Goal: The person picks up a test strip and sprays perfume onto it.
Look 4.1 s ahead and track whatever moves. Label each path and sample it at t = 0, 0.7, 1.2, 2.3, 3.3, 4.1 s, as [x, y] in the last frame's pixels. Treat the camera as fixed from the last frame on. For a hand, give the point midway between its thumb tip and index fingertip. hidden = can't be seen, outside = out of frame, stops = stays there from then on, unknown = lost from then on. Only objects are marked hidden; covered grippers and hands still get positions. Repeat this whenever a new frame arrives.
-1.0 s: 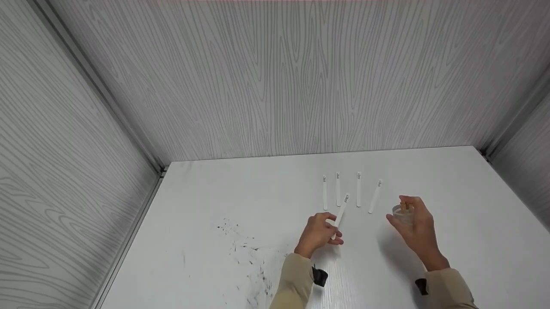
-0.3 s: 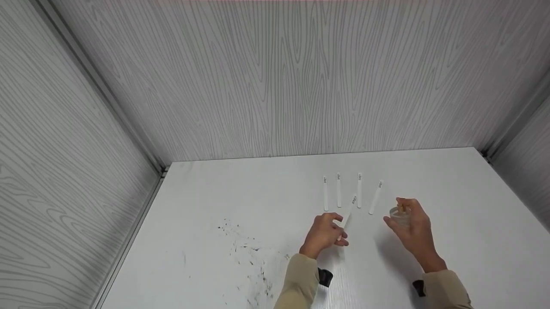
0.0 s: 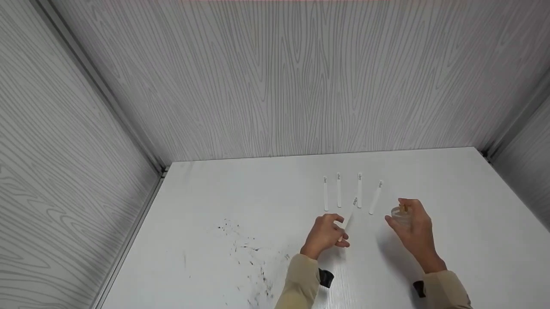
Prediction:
white paper test strip: [351, 218] [347, 219] [345, 217] [338, 211] [311, 198] [311, 198]
left hand: [340, 222] [338, 221] [336, 222] [331, 217] [310, 205] [312, 204]

